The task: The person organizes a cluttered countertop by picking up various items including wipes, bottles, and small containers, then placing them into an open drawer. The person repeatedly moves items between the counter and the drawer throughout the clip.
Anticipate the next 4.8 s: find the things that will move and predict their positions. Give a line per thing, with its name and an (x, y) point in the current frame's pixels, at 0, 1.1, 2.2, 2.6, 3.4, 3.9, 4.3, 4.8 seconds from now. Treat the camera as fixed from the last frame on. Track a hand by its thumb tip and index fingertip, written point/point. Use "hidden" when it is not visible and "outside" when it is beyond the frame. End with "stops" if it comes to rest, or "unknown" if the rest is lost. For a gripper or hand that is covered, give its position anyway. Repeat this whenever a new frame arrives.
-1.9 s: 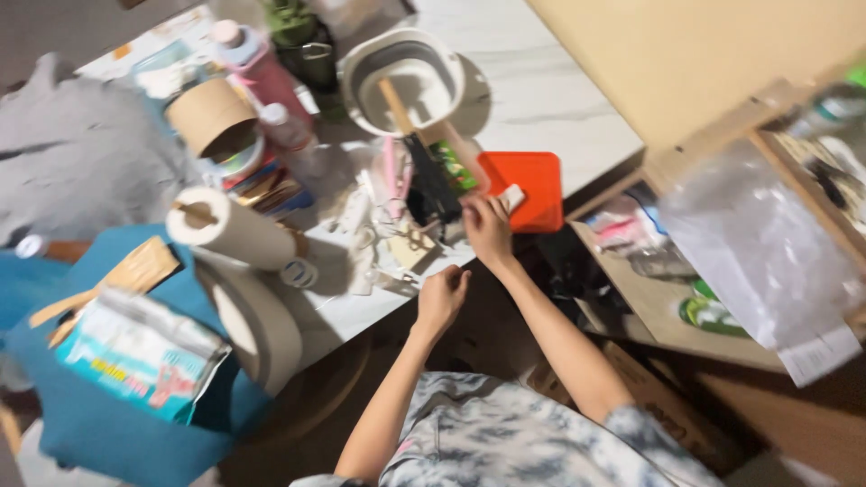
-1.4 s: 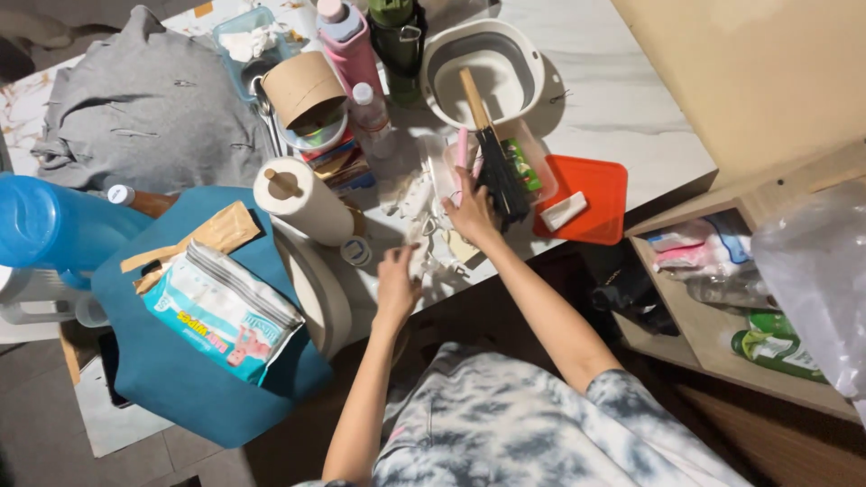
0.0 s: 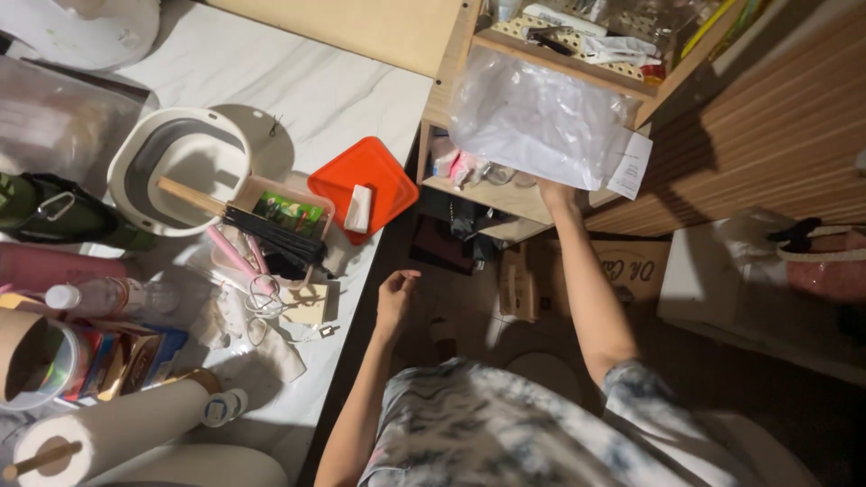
small cream box: (306, 304) (306, 304) (405, 298) (467, 287) (521, 218) (530, 213) (508, 214) (510, 210)
left hand: (412, 276)/(418, 276) (353, 308)/(361, 322) (386, 298)/(389, 295) (466, 258)/(457, 268) (511, 240)/(506, 233) (528, 225)/(520, 217) (530, 168)/(532, 160) (532, 200)/(537, 185)
right hand: (533, 165)/(546, 153) (433, 229)/(442, 235) (405, 284)/(398, 283) (480, 283)/(475, 283) (539, 222)/(535, 219) (552, 226)/(548, 221) (540, 227)/(529, 225) (532, 218)/(529, 217)

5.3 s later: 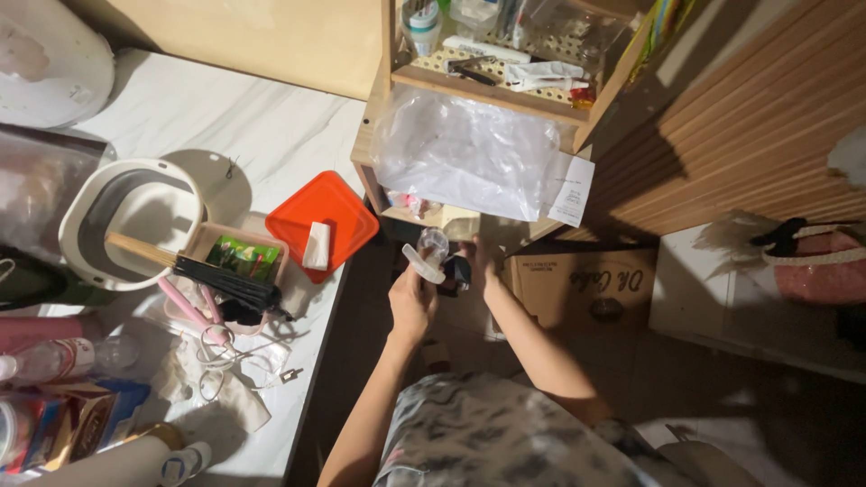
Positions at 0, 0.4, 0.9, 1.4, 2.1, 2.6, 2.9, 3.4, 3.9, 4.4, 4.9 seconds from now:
round clear bottle: (433, 245) (444, 241) hidden hidden (463, 194) stops
pink hair straightener with white cord: (193, 306) (193, 306) (193, 306) (193, 306) (193, 306) (209, 308) (202, 308) (246, 408) outside (287, 470) (336, 428)
small white bottle with blue sticker: (184, 463) (184, 463) (184, 463) (184, 463) (184, 463) (184, 463) (184, 463) (184, 463) (186, 464) (269, 354) (487, 226)
left hand: (428, 278)/(426, 247) (436, 270)/(439, 242) (465, 206)/(464, 200) (433, 271)/(428, 242) (251, 424)/(249, 420) (226, 445)/(227, 440) (202, 434)/(175, 428) (217, 449)/(203, 446) outside (252, 456)/(249, 480) (330, 415)/(321, 432)
right hand: (474, 229)/(470, 229) (471, 227)/(470, 215) (474, 230)/(481, 210) (467, 239)/(471, 226) (233, 386)/(224, 373) (221, 366)/(191, 367) (231, 335)/(207, 337) (200, 413)/(164, 406) outside/(156, 449) (257, 380)/(253, 341) (469, 232)/(498, 213)

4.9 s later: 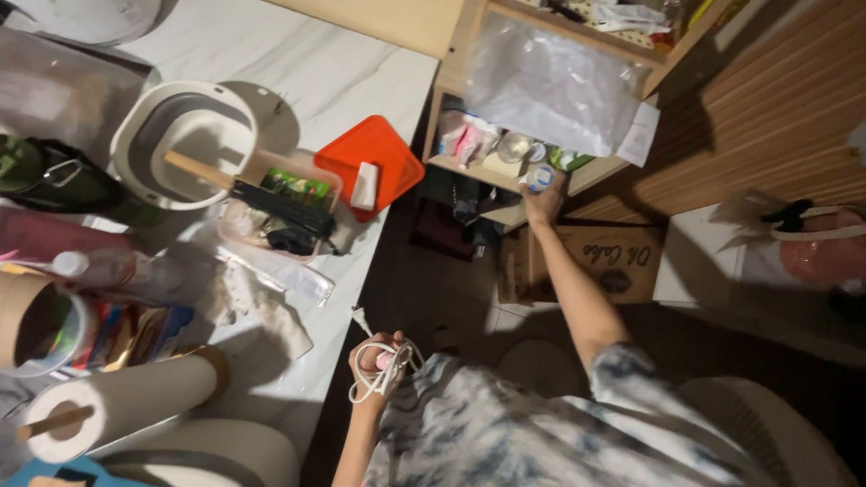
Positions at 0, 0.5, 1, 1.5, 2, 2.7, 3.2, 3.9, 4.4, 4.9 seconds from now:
pink hair straightener with white cord: (386, 360) (398, 358) (414, 351) (418, 349) (411, 354) (442, 230) (461, 194) (452, 210) (437, 268) (446, 259)
blue and white cotton pack: hidden hidden hidden hidden hidden hidden hidden (469, 167) (440, 210) (441, 201)
left hand: (404, 335)/(394, 351) (422, 334)/(414, 348) (440, 328)/(432, 342) (442, 325)/(430, 345) (435, 337)/(427, 348) (458, 229)/(453, 229) (483, 173)/(469, 152) (460, 201)/(457, 195) (409, 239)/(407, 239) (411, 231)/(412, 232)
right hand: (520, 182)/(553, 165) (524, 180)/(545, 172) (527, 181)/(544, 171) (516, 183)/(533, 179) (465, 173)/(483, 155) (485, 158)/(501, 141) (488, 144)/(491, 133) (483, 138)/(487, 125) (488, 137)/(489, 126) (489, 78)/(490, 66)

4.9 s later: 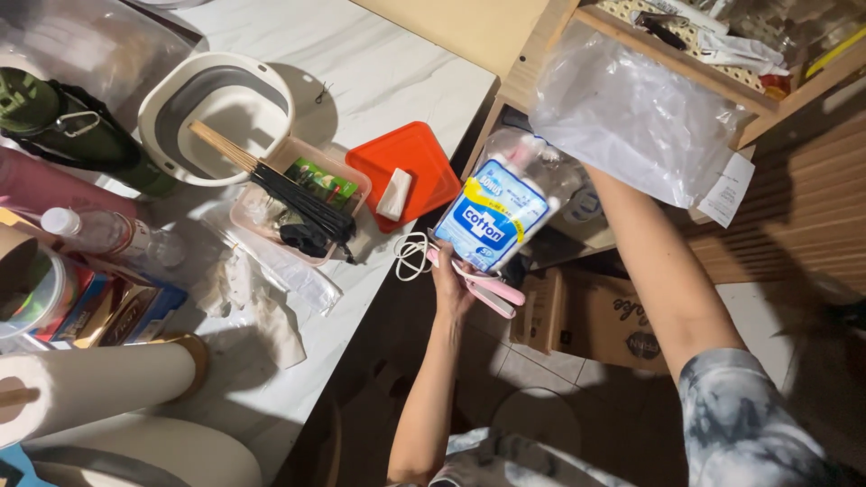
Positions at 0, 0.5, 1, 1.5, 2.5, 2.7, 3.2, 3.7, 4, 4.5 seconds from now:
pink hair straightener with white cord: (480, 283) (479, 284) (503, 243) (490, 244) (537, 218) (525, 238) (523, 262) (527, 261) (525, 268) (515, 288)
blue and white cotton pack: (492, 216) (487, 219) (519, 175) (497, 192) (548, 167) (528, 144) hidden hidden hidden hidden
left hand: (449, 245)/(450, 246) (449, 249)/(453, 251) (473, 207)/(475, 205) (455, 216)/(458, 216) (518, 164)/(520, 154) (506, 196)/(507, 184) (506, 219)/(511, 217) (512, 221)/(516, 220) (508, 225)/(512, 223) (499, 250)/(502, 248)
right hand: (577, 84)/(581, 71) (567, 81)/(570, 66) (584, 100)/(582, 82) (576, 153)/(570, 135) (587, 188)/(577, 157) (558, 157)/(559, 138) (560, 120)/(571, 94) (550, 125)/(551, 118) (537, 159)/(550, 127) (515, 162)/(539, 130)

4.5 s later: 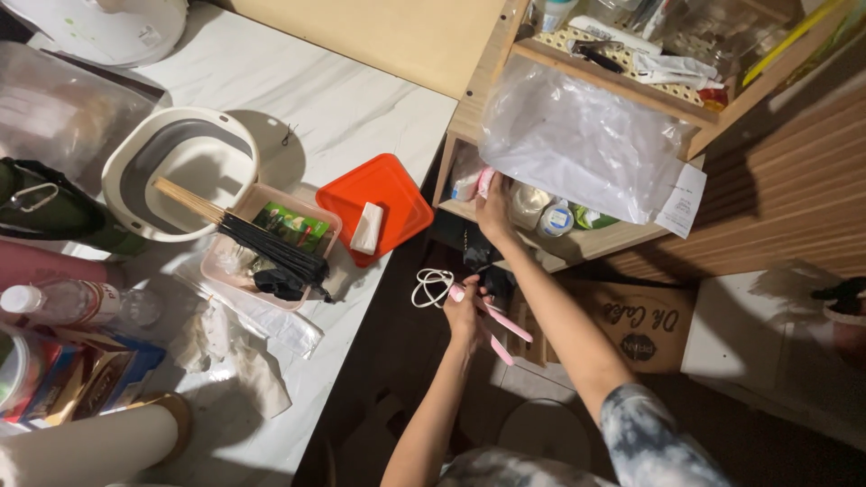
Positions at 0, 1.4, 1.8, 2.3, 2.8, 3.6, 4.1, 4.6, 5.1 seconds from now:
pink hair straightener with white cord: (492, 318) (507, 332) (507, 332) (501, 335) (506, 334) (509, 335) (521, 332) (554, 287) (566, 277)
small white bottle with blue sticker: (556, 218) (556, 218) (563, 222) (582, 230) (580, 247) (577, 249) (563, 221) (561, 213) (561, 213)
left hand: (472, 281)/(475, 279) (490, 290)/(491, 288) (490, 290)/(492, 289) (484, 294)/(487, 292) (489, 290)/(490, 290) (495, 293)/(497, 292) (507, 287)/(508, 287) (546, 246)/(544, 238) (559, 236)/(558, 239)
right hand: (478, 194)/(496, 161) (573, 216)/(578, 212) (549, 239)/(577, 206) (540, 230)/(566, 207) (527, 230)/(557, 205) (571, 256)/(601, 242) (570, 238)/(575, 222) (582, 192)/(591, 182) (601, 197)/(598, 192)

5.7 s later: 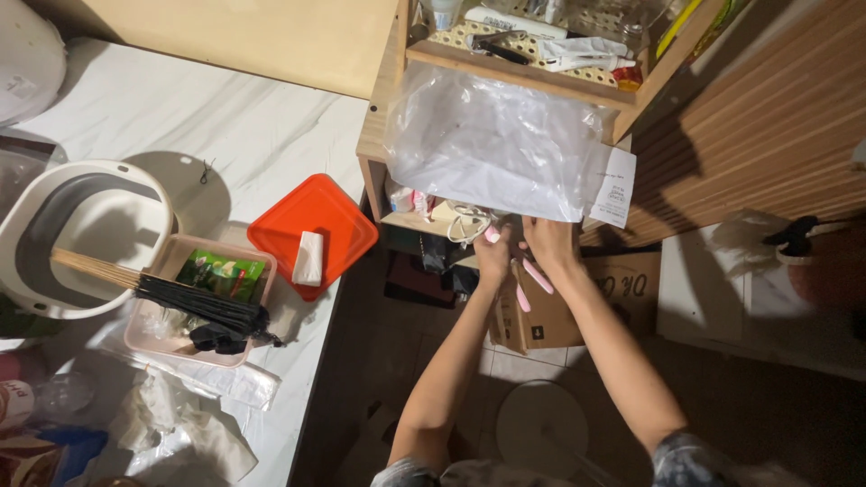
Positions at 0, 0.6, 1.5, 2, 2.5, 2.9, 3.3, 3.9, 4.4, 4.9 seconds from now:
small clear bottle: hidden (507, 278) (495, 267) (484, 215) stops
pink hair straightener with white cord: (522, 268) (477, 289) (471, 284) (469, 324) (471, 338) (454, 386) (367, 449) outside outside outside
left hand: (508, 225)/(511, 223) (458, 256)/(458, 249) (455, 246)/(454, 236) (452, 284)/(453, 277) (444, 293)/(450, 298) (455, 333)/(459, 335) (351, 376)/(356, 378) (483, 460)/(481, 473) (433, 429)/(434, 443) (433, 428)/(435, 442)
right hand: (528, 207)/(533, 196) (498, 238)/(499, 222) (477, 223)/(480, 210) (494, 206)/(498, 201) (475, 292)/(477, 270) (480, 344)/(484, 343) (578, 368)/(566, 383) (510, 263)/(540, 241) (529, 220)/(553, 218) (559, 203)/(567, 179)

